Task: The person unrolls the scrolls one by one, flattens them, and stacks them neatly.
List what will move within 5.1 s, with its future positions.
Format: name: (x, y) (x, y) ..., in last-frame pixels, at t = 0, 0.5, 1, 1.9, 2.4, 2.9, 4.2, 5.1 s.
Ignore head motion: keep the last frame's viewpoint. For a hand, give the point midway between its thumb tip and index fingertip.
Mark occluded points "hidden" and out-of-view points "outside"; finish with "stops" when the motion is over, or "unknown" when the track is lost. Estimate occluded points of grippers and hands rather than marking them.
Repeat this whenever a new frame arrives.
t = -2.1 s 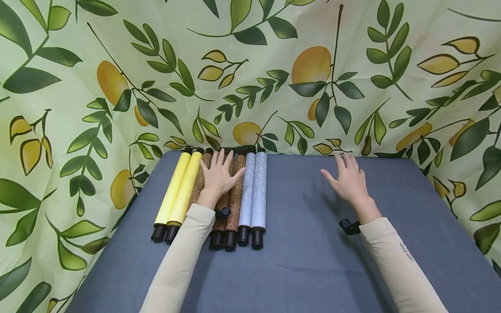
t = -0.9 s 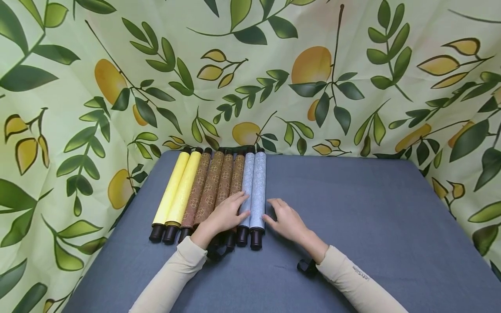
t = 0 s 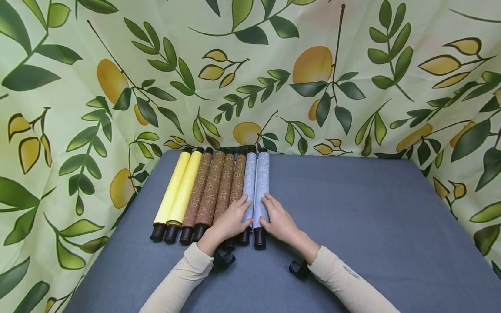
light blue scroll: (255, 196) (257, 196) (259, 196) (268, 196) (277, 197) (288, 198) (298, 199) (297, 198)
left hand: (253, 212) (256, 212) (259, 215) (271, 215) (274, 214) (285, 216) (297, 216) (292, 216)
right hand: (264, 210) (265, 211) (269, 211) (280, 212) (291, 215) (303, 216) (314, 215) (317, 215)

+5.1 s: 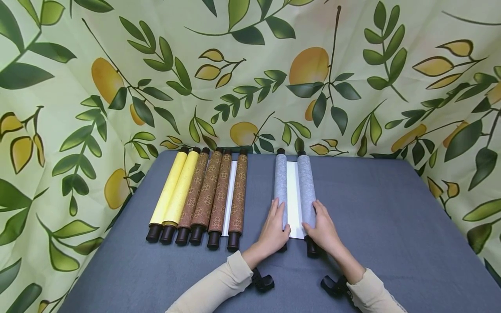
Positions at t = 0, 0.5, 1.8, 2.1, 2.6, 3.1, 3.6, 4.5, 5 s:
left hand: (288, 216) (285, 215) (281, 216) (278, 216) (276, 214) stops
right hand: (314, 215) (314, 214) (320, 214) (323, 214) (326, 213) (327, 212) (328, 213) (333, 212) (335, 212)

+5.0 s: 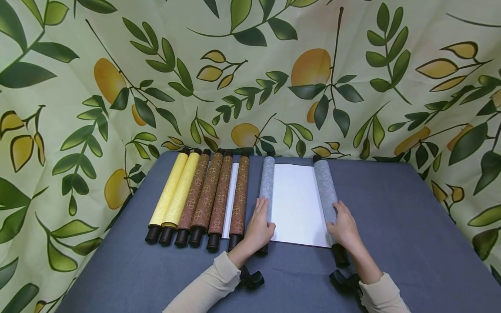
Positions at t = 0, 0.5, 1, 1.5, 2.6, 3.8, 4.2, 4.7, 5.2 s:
light blue scroll: (297, 203) (297, 203) (297, 204) (296, 203) (297, 204) (318, 207) stops
left hand: (271, 214) (268, 213) (264, 212) (262, 211) (262, 214) (282, 218) (279, 217) stops
right hand: (336, 216) (337, 215) (342, 215) (344, 216) (350, 218) (381, 223) stops

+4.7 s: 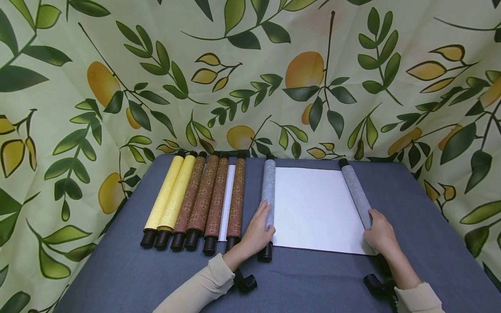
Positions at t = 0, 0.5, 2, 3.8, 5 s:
left hand: (273, 217) (272, 217) (267, 216) (264, 216) (263, 215)
right hand: (376, 221) (378, 222) (384, 222) (393, 224) (400, 225)

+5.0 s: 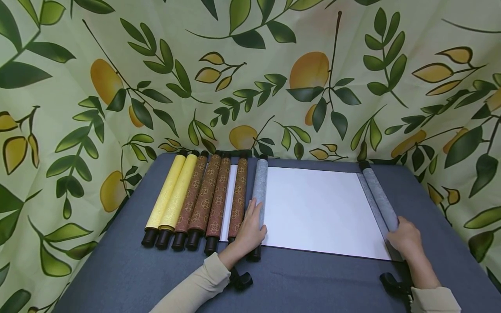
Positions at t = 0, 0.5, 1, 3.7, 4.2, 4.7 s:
right hand: (403, 228) (408, 228) (415, 228) unknown

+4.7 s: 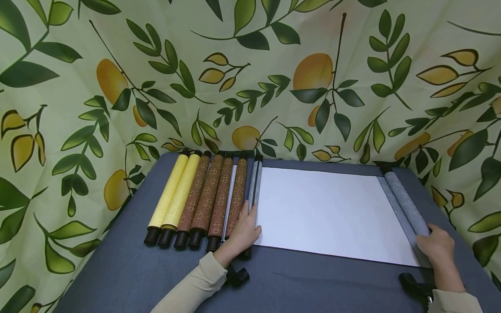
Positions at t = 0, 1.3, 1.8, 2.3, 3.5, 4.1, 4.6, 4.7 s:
left hand: (259, 217) (255, 216) (257, 218) (258, 219) (221, 204) stops

